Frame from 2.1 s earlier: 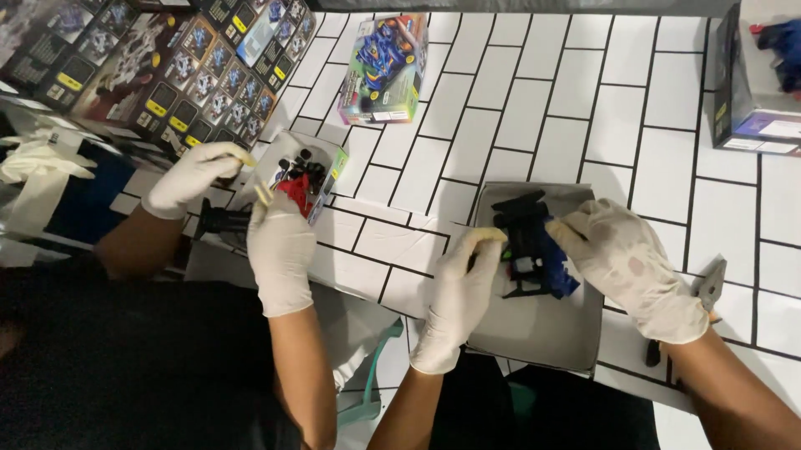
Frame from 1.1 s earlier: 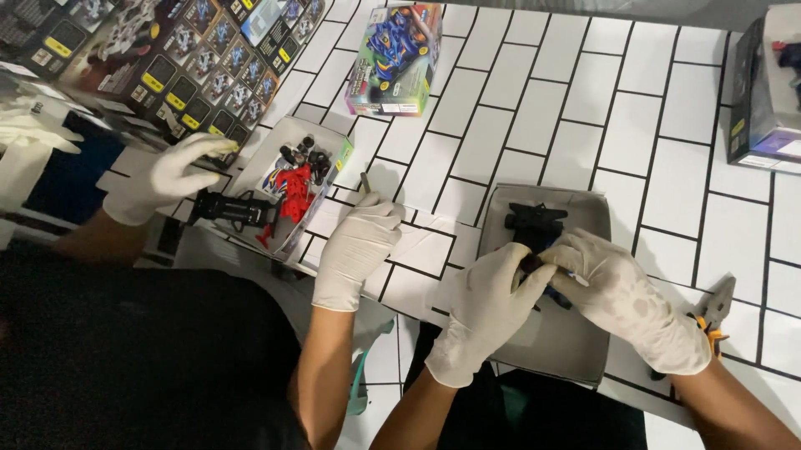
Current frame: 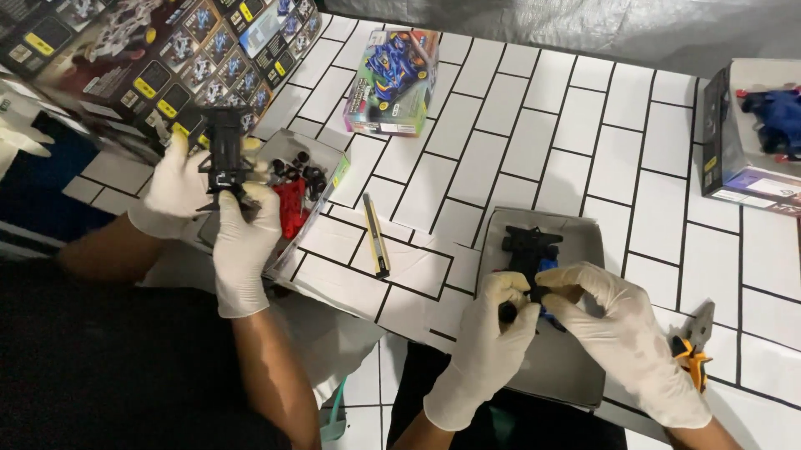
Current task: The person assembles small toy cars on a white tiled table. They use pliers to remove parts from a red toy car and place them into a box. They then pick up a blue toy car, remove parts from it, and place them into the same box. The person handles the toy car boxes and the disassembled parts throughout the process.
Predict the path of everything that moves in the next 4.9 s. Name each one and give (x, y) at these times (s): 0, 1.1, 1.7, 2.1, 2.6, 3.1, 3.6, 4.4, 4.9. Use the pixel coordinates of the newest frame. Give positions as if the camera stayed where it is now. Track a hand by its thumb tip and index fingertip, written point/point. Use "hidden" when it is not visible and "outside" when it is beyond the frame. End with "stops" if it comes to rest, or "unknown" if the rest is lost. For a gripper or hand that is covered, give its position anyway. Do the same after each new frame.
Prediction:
black toy car chassis: (528, 265) (528, 265) (528, 265) (528, 265) (528, 265) (528, 265) (528, 265) (544, 258) (526, 279)
small silver motor: hidden hidden hidden hidden (523, 295) (523, 295) (523, 295) (547, 282) (552, 297)
small black toy wheel: (536, 294) (571, 316) (570, 328) (570, 337) (570, 349) (592, 358) (577, 363) hidden hidden
left hand: (532, 310)/(526, 287) (568, 323)/(568, 323) (543, 341)/(557, 310) (557, 342)/(545, 292) (566, 356)/(567, 355) (593, 369)/(592, 369) (511, 307)/(496, 276) (528, 304)/(529, 284) (528, 296)/(534, 286)
right hand: (551, 299)/(539, 283) (583, 325)/(589, 319) (589, 346)/(569, 316) (557, 346)/(557, 314) (576, 356)/(580, 348) (595, 355)/(605, 356) (620, 372)/(626, 316) (545, 323)/(564, 277) (570, 345)/(578, 295)

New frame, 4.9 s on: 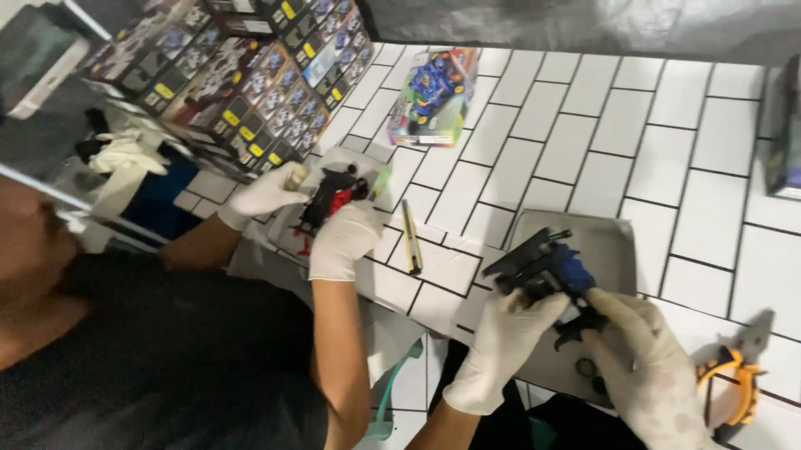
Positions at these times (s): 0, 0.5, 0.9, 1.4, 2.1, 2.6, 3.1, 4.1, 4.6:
black toy car chassis: (548, 278) (538, 287) (548, 295) (547, 280) (555, 276) (530, 263) (569, 275) (592, 289) (569, 302)
small silver motor: (568, 293) (572, 308) (583, 312) (591, 308) hidden hidden hidden hidden hidden
left hand: (545, 291)/(550, 282) (560, 283)/(565, 274) (576, 290)/(580, 279) (576, 278)/(572, 279) (590, 275)/(592, 264) (521, 256)/(541, 249) (591, 281)/(602, 268) (603, 288)/(576, 303) (571, 296)/(544, 277)
right hand: (591, 343)/(597, 293) (565, 326)/(593, 287) (573, 322)/(600, 301) (594, 316)/(605, 314) (645, 332)/(646, 313) (622, 335)/(611, 305) (601, 325)/(588, 304) (642, 337)/(644, 309) (647, 341)/(653, 337)

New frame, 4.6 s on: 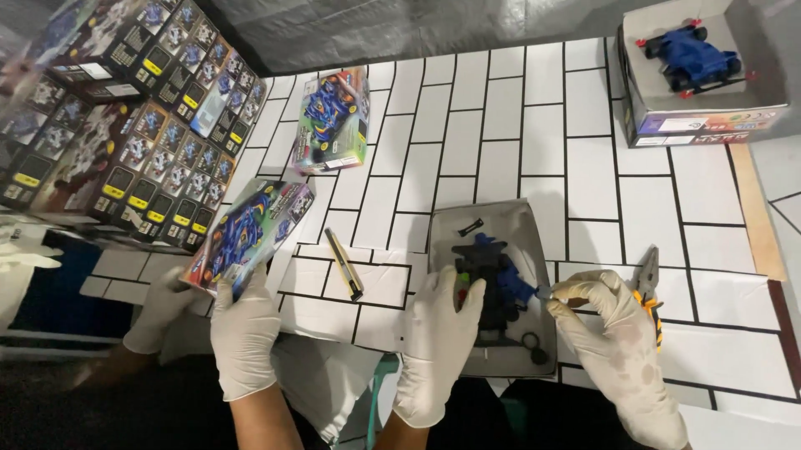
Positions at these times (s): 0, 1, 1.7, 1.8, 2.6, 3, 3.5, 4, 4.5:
orange and black pliers: (647, 297) (630, 309) (653, 312) (644, 336) (558, 354) (554, 363) (554, 383) (599, 378) (673, 318)
small silver motor: hidden (494, 322) (484, 344) (487, 339) (484, 337) (482, 341) hidden hidden hidden
left hand: (481, 286)/(456, 274) (507, 328)/(495, 321) (499, 348)/(488, 338) (504, 347)/(495, 330) (498, 343)/(488, 329) (497, 347)/(486, 318) (499, 332)/(510, 346) (523, 310)/(532, 317) (557, 327)/(539, 298)
right hand: (554, 309)/(556, 304) (611, 343)/(632, 348) (673, 341)/(670, 341) (659, 357)/(661, 355) (571, 389)/(566, 377) (566, 385)/(570, 381) (557, 399)/(571, 408) (598, 405)/(616, 409) (650, 343)/(674, 339)

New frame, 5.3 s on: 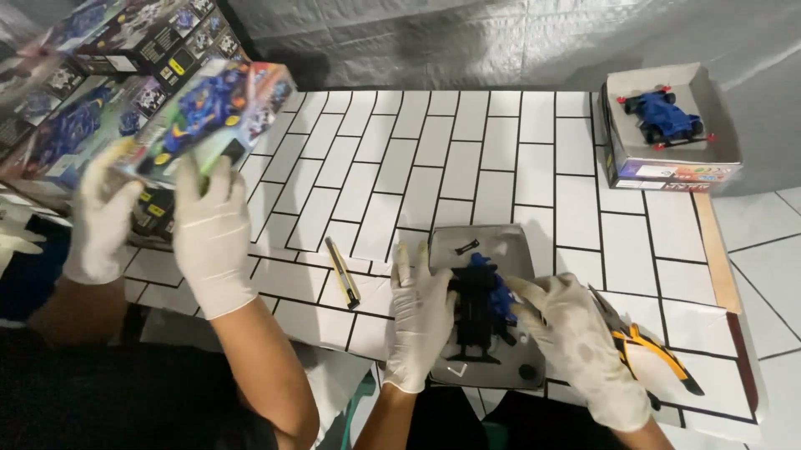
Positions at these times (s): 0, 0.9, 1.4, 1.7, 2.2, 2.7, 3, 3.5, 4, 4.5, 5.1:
black toy car chassis: (474, 312) (466, 292) (479, 293) (477, 295) (450, 295) (493, 300) stops
black toy wheel with axle: hidden (487, 264) (499, 268) (510, 269) (546, 258) (534, 284) (518, 286) (514, 321) (511, 356) (526, 308) hidden
left hand: (447, 294)/(440, 284) (460, 273)/(462, 263) (474, 282)/(471, 280) (472, 282)/(470, 278) (453, 280)/(454, 278) (460, 268)/(435, 241) (488, 294)/(496, 293) (490, 313)/(488, 309) (454, 300)/(464, 291) (500, 294)/(509, 281) (460, 282)/(472, 291)
right hand: (516, 309)/(509, 283) (491, 283)/(491, 265) (494, 281)/(494, 268) (491, 283)/(490, 275) (537, 266)/(530, 258) (524, 292)/(521, 282) (511, 302)/(508, 275) (492, 324)/(488, 334) (518, 372)/(528, 382) (528, 322)/(528, 330) (505, 360)/(519, 374)

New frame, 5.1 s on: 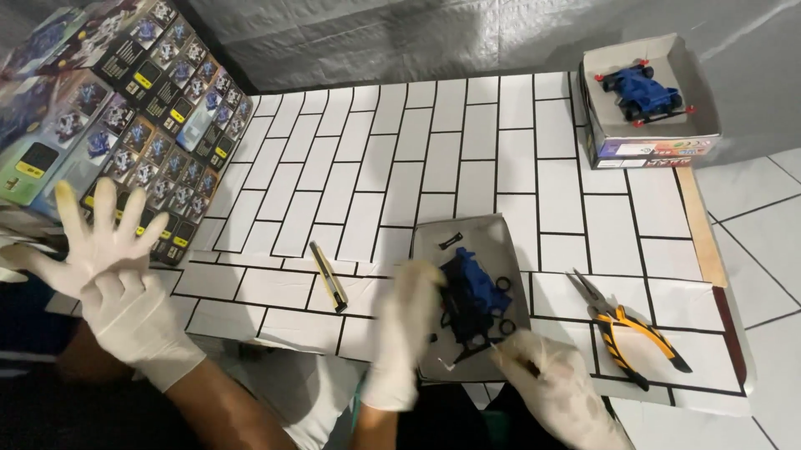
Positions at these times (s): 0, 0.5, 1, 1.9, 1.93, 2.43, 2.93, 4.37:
black toy wheel with axle: hidden hidden hidden (485, 314) (486, 313) (509, 313) (513, 315) (492, 279)
left hand: (440, 288)/(454, 296) (483, 289)/(479, 282) (468, 283)/(484, 252) (478, 324)/(477, 320) (479, 323)/(478, 320) (503, 324)/(497, 319) (506, 331)/(503, 322) (320, 304)/(320, 292)
right hand: (497, 361)/(512, 373) (511, 320)/(512, 296) (492, 334)/(486, 292) (490, 323)/(489, 315) (493, 322)/(490, 314) (519, 320)/(518, 303) (516, 316)/(520, 311) (280, 292)/(292, 262)

